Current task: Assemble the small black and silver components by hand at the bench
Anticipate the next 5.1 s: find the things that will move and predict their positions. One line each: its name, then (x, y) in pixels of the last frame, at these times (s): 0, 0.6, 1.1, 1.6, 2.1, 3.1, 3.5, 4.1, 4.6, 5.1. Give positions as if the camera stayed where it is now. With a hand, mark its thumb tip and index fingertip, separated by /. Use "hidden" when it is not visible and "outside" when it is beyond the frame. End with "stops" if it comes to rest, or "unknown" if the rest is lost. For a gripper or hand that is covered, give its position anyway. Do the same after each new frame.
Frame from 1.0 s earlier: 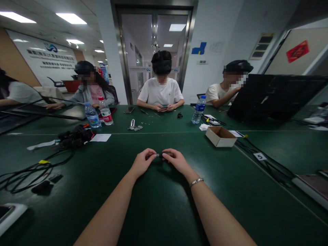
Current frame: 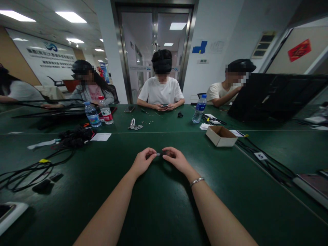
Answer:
black plastic component: (164, 154) (163, 155) (163, 156) (180, 159) (197, 158) (242, 155) stops
small silver metal component: (157, 154) (157, 155) (158, 156) (178, 155) (265, 174) (266, 179) stops
black plastic component: (43, 187) (43, 187) (43, 187) (43, 187) (95, 172) (156, 155) (160, 152) (164, 154) stops
small silver metal component: (57, 178) (57, 178) (57, 178) (57, 178) (94, 165) (152, 146) (154, 146) (155, 147) (156, 150) (157, 150)
left hand: (156, 155)/(157, 154) (156, 155)/(157, 154) (156, 156)/(157, 157) (139, 160)/(137, 155) (64, 177)/(65, 175) (152, 145)/(153, 144) (153, 145)/(155, 144) (155, 148)/(155, 146) (156, 151)/(157, 149) (157, 151)/(157, 149)
right hand: (163, 156)/(162, 151) (163, 156)/(162, 152) (161, 160)/(160, 156) (183, 158)/(181, 159) (259, 176)/(263, 181) (158, 158)/(158, 155) (158, 154)/(162, 152) (161, 157)/(162, 151) stops

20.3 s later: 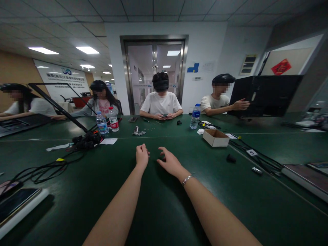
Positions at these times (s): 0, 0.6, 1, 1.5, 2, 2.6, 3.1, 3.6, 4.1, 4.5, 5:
black plastic component: (231, 159) (231, 159) (227, 157) (166, 156) (164, 157) (161, 153) (161, 155) (171, 155) (168, 156) stops
small silver metal component: (257, 171) hidden hidden hidden (168, 160) (169, 149) (164, 150) (154, 148) (159, 152) (160, 152) (157, 150)
small silver metal component: (148, 152) (118, 160) (95, 166) (61, 175) stops
left hand: (144, 144)/(146, 146) (66, 170)/(64, 175) (62, 171)/(63, 174) (157, 159)/(158, 149) (163, 160)/(166, 153) (163, 156)/(163, 153) (164, 153)/(165, 147) (155, 149)/(154, 148) (160, 152)/(159, 150) (161, 153)/(160, 151) (158, 150)/(155, 147)
right hand: (159, 161)/(158, 149) (235, 159)/(240, 154) (224, 157)/(226, 157) (167, 158)/(167, 155) (170, 161)/(165, 156) (168, 151)/(168, 153) (164, 151)/(164, 153) (168, 158)/(168, 155) (165, 159)/(166, 155) stops

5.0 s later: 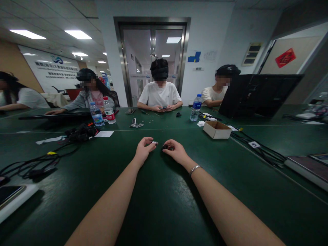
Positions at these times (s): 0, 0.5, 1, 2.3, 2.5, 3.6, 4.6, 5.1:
black plastic component: (166, 148) (163, 148) (159, 150) stops
small silver metal component: (155, 143) (161, 144) (166, 145) (164, 146) stops
left hand: (156, 143)/(153, 140) (162, 147)/(161, 142) (164, 155)/(162, 150) (160, 144)/(158, 147) (159, 142)/(156, 149) (161, 149)/(157, 144) (161, 145)/(158, 149) (159, 143)/(157, 150)
right hand: (163, 151)/(164, 146) (164, 146)/(163, 144) (166, 144)/(167, 144) (164, 148)/(165, 146) (163, 149)/(164, 146) (165, 145)/(166, 147) (164, 148)/(165, 147) (164, 150)/(165, 146)

